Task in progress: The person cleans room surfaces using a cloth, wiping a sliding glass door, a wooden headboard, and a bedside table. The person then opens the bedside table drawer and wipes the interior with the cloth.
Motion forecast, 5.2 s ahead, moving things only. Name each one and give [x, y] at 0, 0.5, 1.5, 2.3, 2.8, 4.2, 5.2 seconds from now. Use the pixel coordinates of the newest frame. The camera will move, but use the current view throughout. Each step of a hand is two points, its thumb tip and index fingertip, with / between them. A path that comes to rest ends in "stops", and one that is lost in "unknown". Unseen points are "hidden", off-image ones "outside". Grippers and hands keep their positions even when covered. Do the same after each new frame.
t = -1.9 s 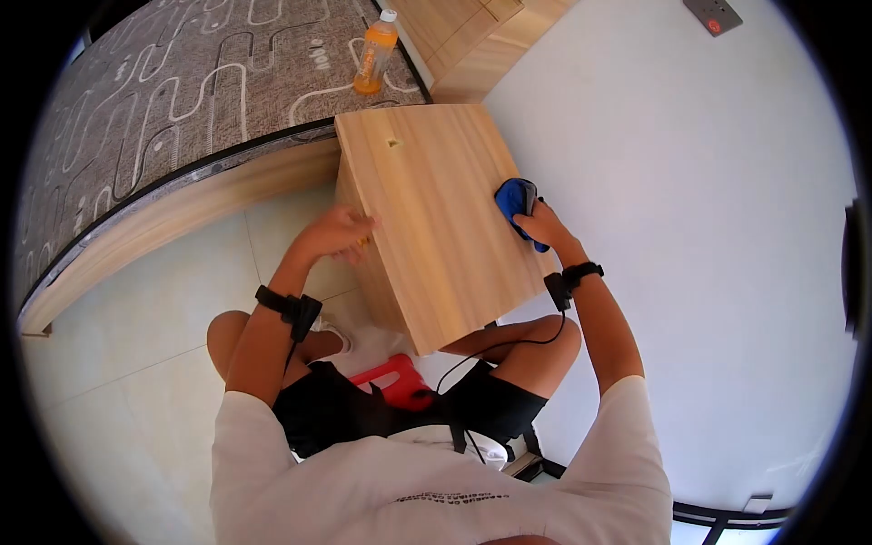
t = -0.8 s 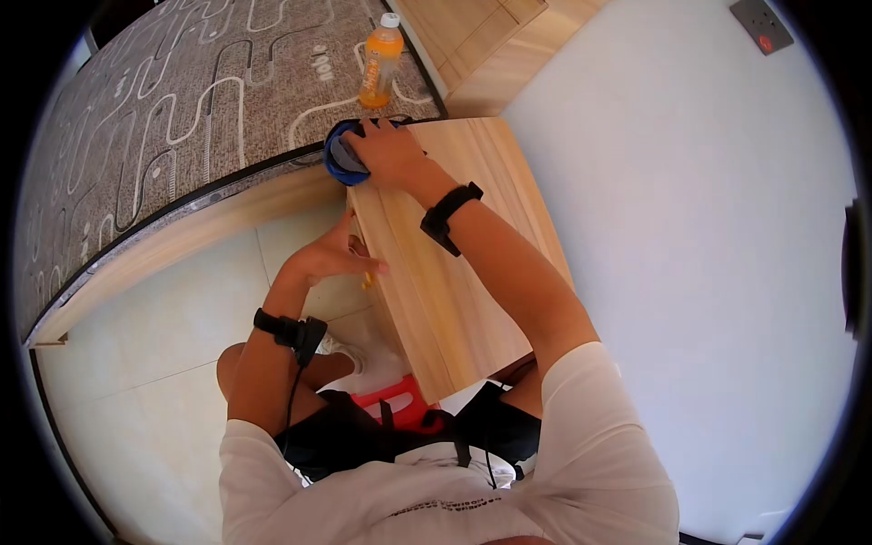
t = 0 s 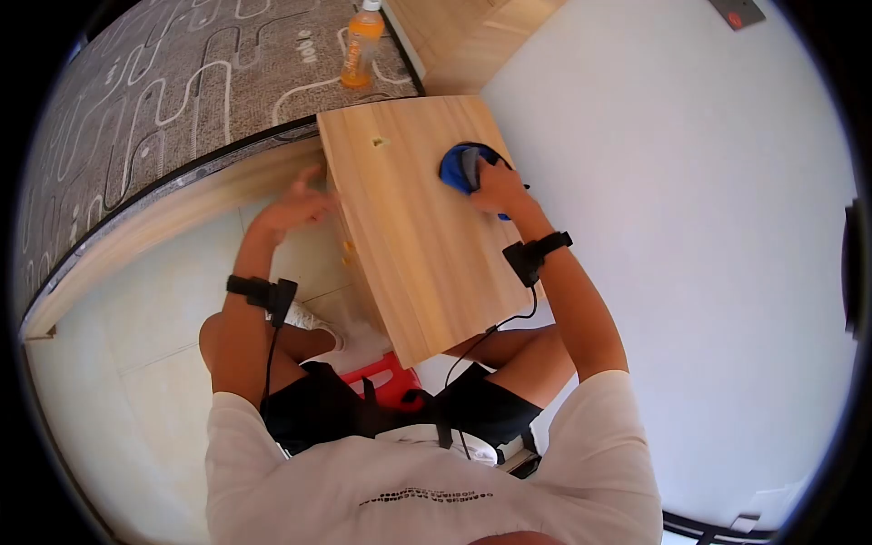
blue and grey cloth: [470, 168] [425, 256] [512, 293] [426, 339] [514, 267] [439, 281] [471, 212]
left hand: [327, 191]/[307, 166] [453, 293]/[461, 255] [432, 370]/[463, 326] [390, 360]/[403, 326] [439, 284]/[470, 230] [376, 262]/[363, 242] [400, 194]/[393, 175]
right hand: [473, 187]/[478, 157] [399, 311]/[418, 264] [502, 315]/[533, 291] [443, 365]/[459, 335] [463, 292]/[484, 262] [500, 293]/[488, 285] [503, 251]/[499, 227]

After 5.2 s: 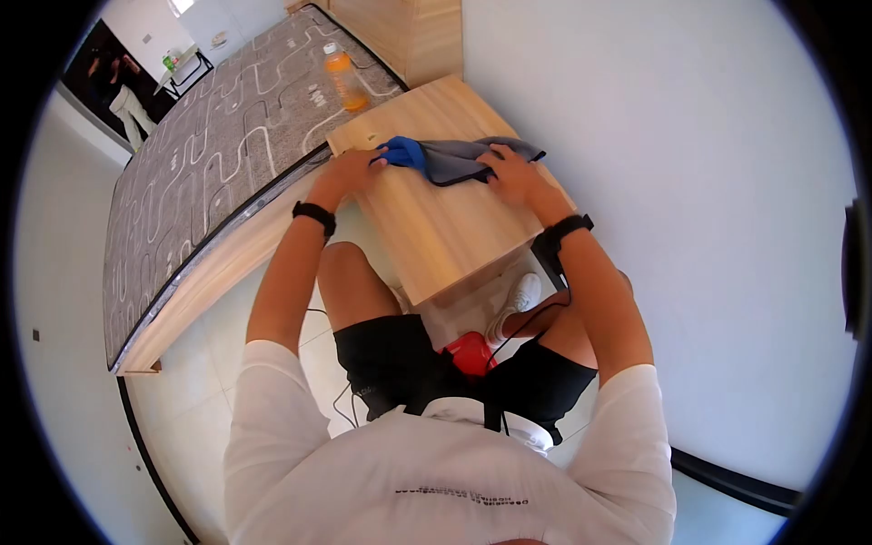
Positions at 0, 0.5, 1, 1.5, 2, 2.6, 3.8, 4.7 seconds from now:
blue and grey cloth: [450, 158] [451, 186] [478, 193] [510, 199] [480, 200] [482, 187] [476, 185] [466, 185]
left hand: [385, 162]/[383, 153] [390, 175]/[369, 165] [416, 198]/[419, 138] [451, 237]/[471, 177] [401, 210]/[399, 168] [377, 201]/[375, 173] [392, 198]/[359, 181] [395, 176]/[358, 152]
right hand: [490, 181]/[481, 163] [503, 199]/[491, 188] [536, 213]/[541, 208] [565, 209]/[564, 205] [539, 209]/[524, 197] [561, 205]/[560, 193] [557, 202]/[554, 192] [555, 183]/[542, 173]

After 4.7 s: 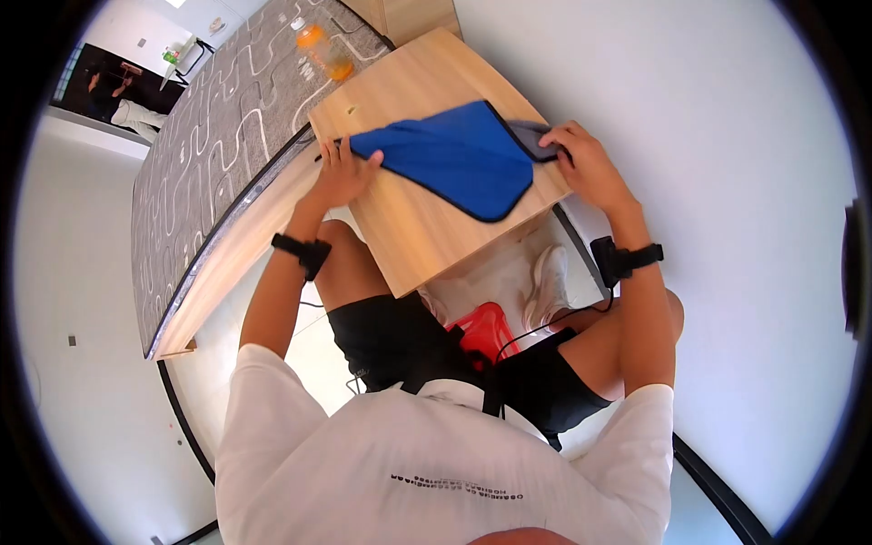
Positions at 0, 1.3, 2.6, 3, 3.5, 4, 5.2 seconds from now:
blue and grey cloth: [456, 157] [432, 252] [508, 149] [512, 141] [494, 118] [563, 151] [487, 118]
left hand: [379, 151]/[342, 127] [406, 295]/[401, 239] [455, 118]/[478, 85] [494, 104]/[534, 93] [481, 83]/[515, 74] [492, 147]/[523, 136] [442, 90]/[493, 67]
right hand: [561, 152]/[543, 141] [453, 252]/[450, 236] [543, 195]/[549, 150] [542, 179]/[546, 162] [503, 195]/[502, 181] [512, 175]/[513, 161] [580, 158]/[581, 152]

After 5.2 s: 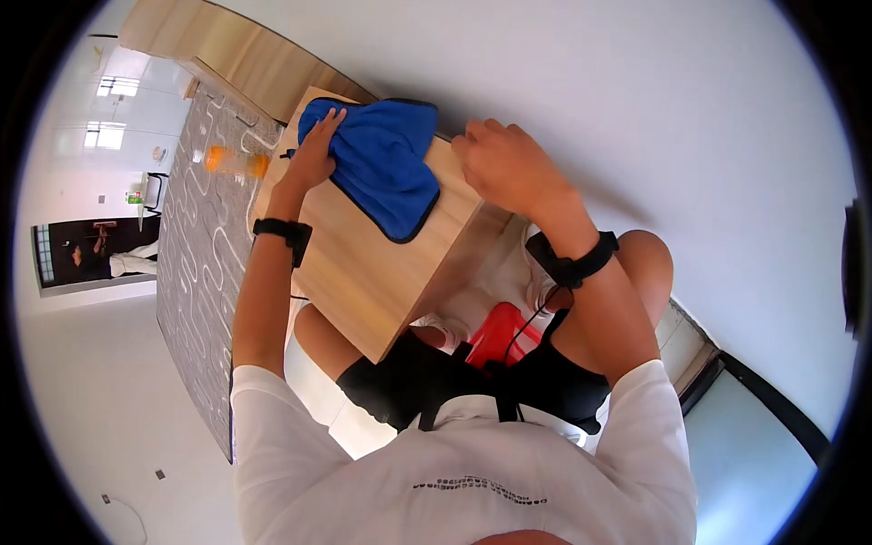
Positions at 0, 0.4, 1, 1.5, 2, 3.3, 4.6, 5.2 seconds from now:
blue and grey cloth: [381, 157] [440, 182] [365, 203] [355, 229] [349, 251] [347, 253] [346, 218] [271, 254]
left hand: [328, 157]/[356, 108] [378, 218]/[422, 163] [342, 264]/[324, 211] [361, 258]/[311, 228] [345, 271]/[308, 255] [332, 262]/[350, 249] [301, 227]/[309, 213] [280, 248]/[278, 251]
right hand: [467, 160]/[466, 152] [416, 231]/[398, 219] [377, 227]/[349, 204] [409, 259]/[340, 232] [397, 295]/[340, 259] [357, 299]/[326, 283] [336, 319]/[326, 296] [319, 323]/[329, 318]

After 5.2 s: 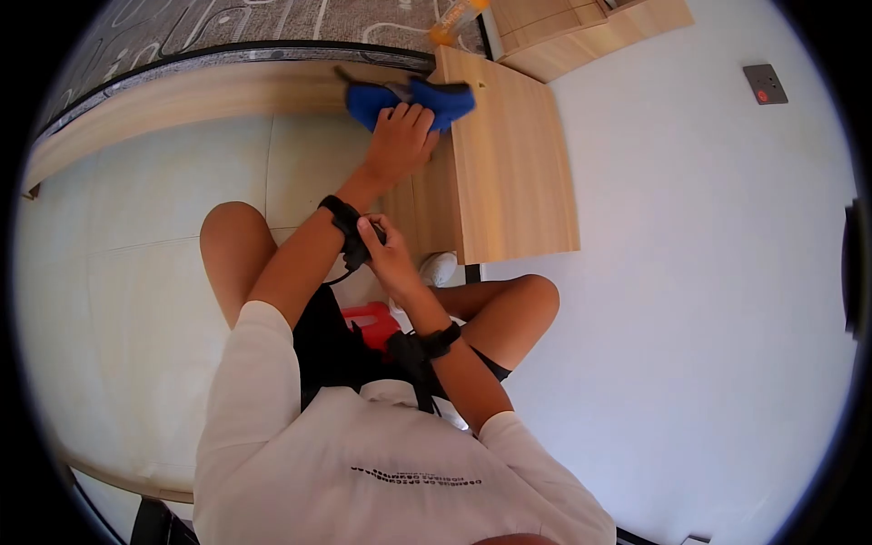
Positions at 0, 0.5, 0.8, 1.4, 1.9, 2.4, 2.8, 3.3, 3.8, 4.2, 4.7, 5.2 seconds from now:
blue and grey cloth: [409, 104] [393, 153] [482, 164] [497, 148] [498, 187] [370, 190] [353, 144] [368, 137] [372, 123] [431, 145] [386, 158] [368, 157]
wooden drawer with white interior: [439, 174] [439, 174] [439, 174] [439, 174] [465, 153] [422, 160] [392, 162] [391, 152] [395, 146] [398, 149] [415, 159] [419, 165]
left hand: [429, 119]/[420, 114] [427, 122]/[427, 128] [479, 151]/[489, 147] [423, 162]/[421, 153] [390, 163]/[387, 157] [338, 166]/[333, 159] [332, 175]/[324, 166] [342, 171]/[343, 148] [345, 171]/[339, 148] [345, 172]/[338, 154] [339, 176]/[343, 152] [340, 169]/[343, 151]
right hand: [363, 216]/[356, 217] [410, 201]/[425, 163] [512, 161]/[515, 127] [505, 182]/[501, 157] [469, 185]/[476, 170] [381, 201]/[368, 160] [354, 148]/[354, 133] [369, 144]/[365, 122] [371, 135]/[376, 107] [411, 147]/[409, 126] [377, 158]/[363, 146] [376, 169]/[360, 157]

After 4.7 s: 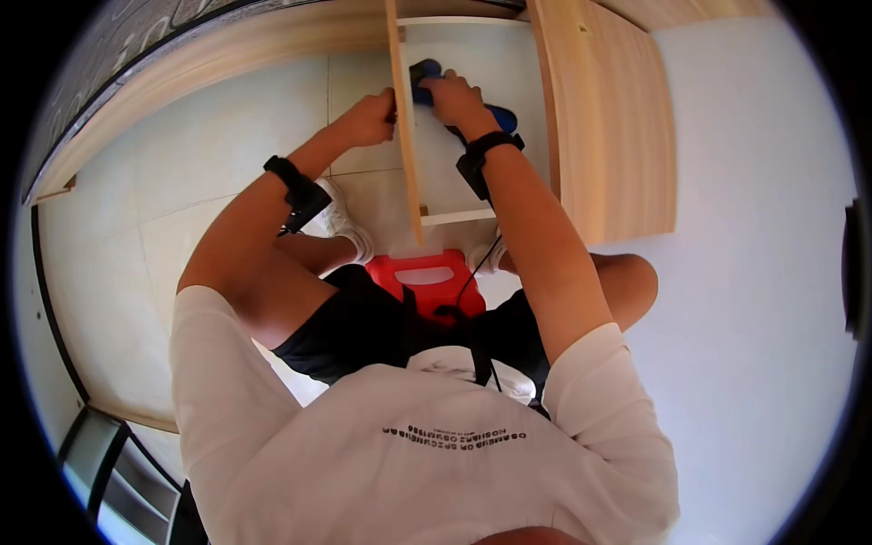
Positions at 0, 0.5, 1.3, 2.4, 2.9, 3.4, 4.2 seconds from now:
blue and grey cloth: [450, 98] [427, 97] [447, 96] [441, 90] [443, 91] [452, 86] [427, 52]
wooden drawer with white interior: [467, 121] [469, 127] [470, 104] [442, 86] [437, 89] [427, 93] [439, 95]
right hand: [438, 98]/[420, 84] [438, 111]/[418, 97] [444, 87]/[439, 76] [452, 64]/[462, 53] [445, 64]/[461, 49] [449, 64]/[472, 39] [447, 37]/[440, 3]

